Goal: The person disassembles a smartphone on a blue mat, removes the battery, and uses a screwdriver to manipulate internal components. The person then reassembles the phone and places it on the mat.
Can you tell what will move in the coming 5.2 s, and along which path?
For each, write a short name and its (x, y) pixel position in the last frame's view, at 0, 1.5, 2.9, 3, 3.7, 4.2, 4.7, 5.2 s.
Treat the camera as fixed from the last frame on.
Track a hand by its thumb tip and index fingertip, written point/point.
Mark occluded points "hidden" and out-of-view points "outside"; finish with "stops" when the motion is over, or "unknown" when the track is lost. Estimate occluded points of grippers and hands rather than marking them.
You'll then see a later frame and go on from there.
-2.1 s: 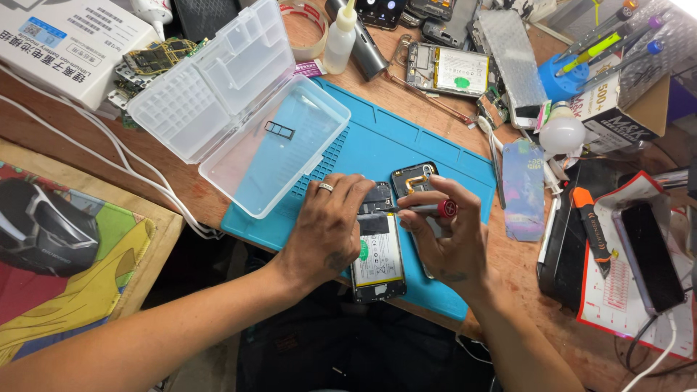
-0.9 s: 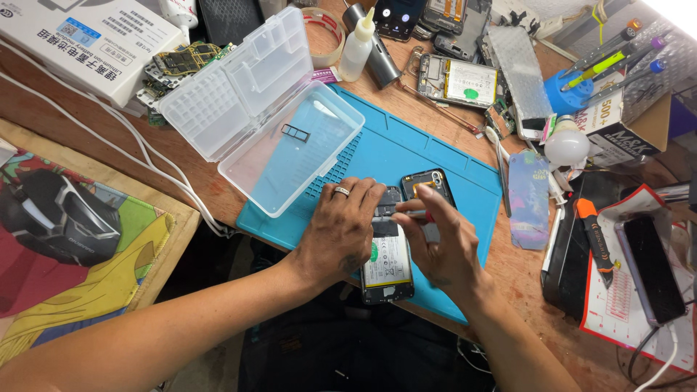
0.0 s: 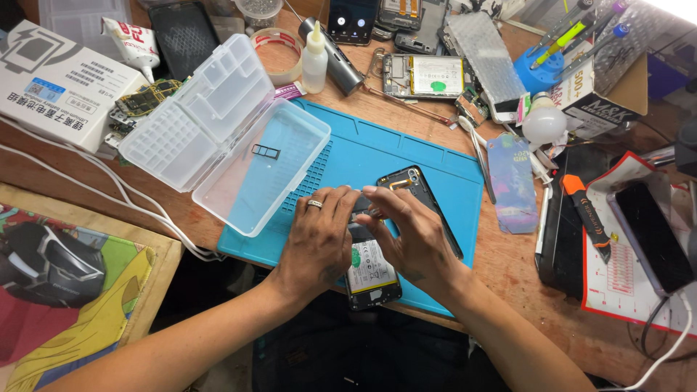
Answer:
left hand: (340, 229)/(354, 191) (339, 231)/(352, 192) (338, 233)/(353, 202) stops
right hand: (357, 224)/(368, 186) (370, 222)/(376, 182) (376, 226)/(375, 200) (379, 225)/(379, 196) (374, 228)/(376, 198) (375, 227)/(381, 192) (376, 226)/(386, 188) (375, 223)/(390, 179)

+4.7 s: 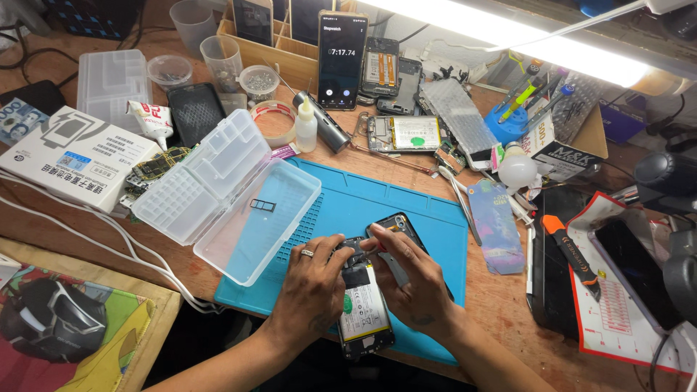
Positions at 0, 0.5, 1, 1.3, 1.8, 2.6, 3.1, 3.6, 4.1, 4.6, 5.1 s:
red-handled precision screwdriver: (376, 246) (375, 246) (383, 244) (378, 250) (387, 249) (443, 217) (382, 248) (362, 257) (353, 257) (342, 256) (346, 254)
left hand: (336, 274)/(347, 248) (332, 272)/(347, 246) (337, 270)/(348, 250) (331, 271)/(347, 246) (356, 273)/(350, 257) (377, 259)/(393, 245) (355, 301)/(340, 242) (364, 304)/(335, 238) stops
right hand: (366, 265)/(371, 230) (366, 263)/(375, 222) (378, 256)/(388, 219) (375, 260)/(382, 225) (380, 259)/(393, 223) (427, 226)/(459, 194) (377, 258)/(391, 228) (357, 270)/(364, 238) (349, 269)/(354, 239) (333, 270)/(332, 239) (336, 272)/(332, 242)

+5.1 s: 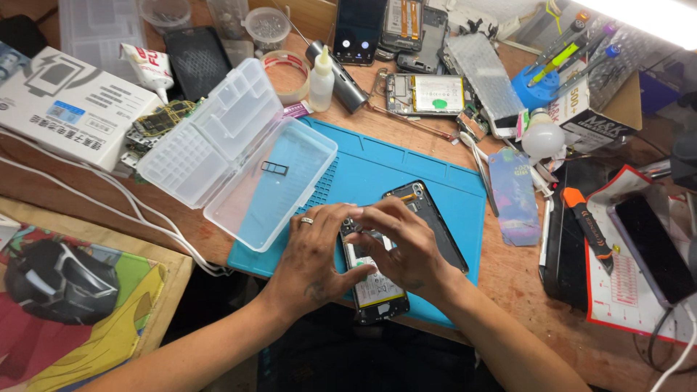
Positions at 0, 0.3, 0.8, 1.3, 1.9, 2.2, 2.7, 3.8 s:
red-handled precision screwdriver: (365, 224) (364, 227) (356, 238) (353, 242) (362, 232) (357, 233) (365, 233) (387, 218)
left hand: (376, 277)/(352, 211) (375, 278)/(353, 210) (368, 276)/(352, 209) (365, 277)/(353, 210) (371, 269)/(351, 211) (357, 259)/(345, 209) (318, 251)/(339, 223) (344, 243)/(342, 225)
right hand: (353, 243)/(351, 211) (355, 247)/(354, 216) (349, 250)/(344, 226) (352, 251)/(343, 232) (352, 248)/(354, 220) (354, 251)/(351, 223) (357, 241)/(360, 212) (376, 230)/(389, 194)

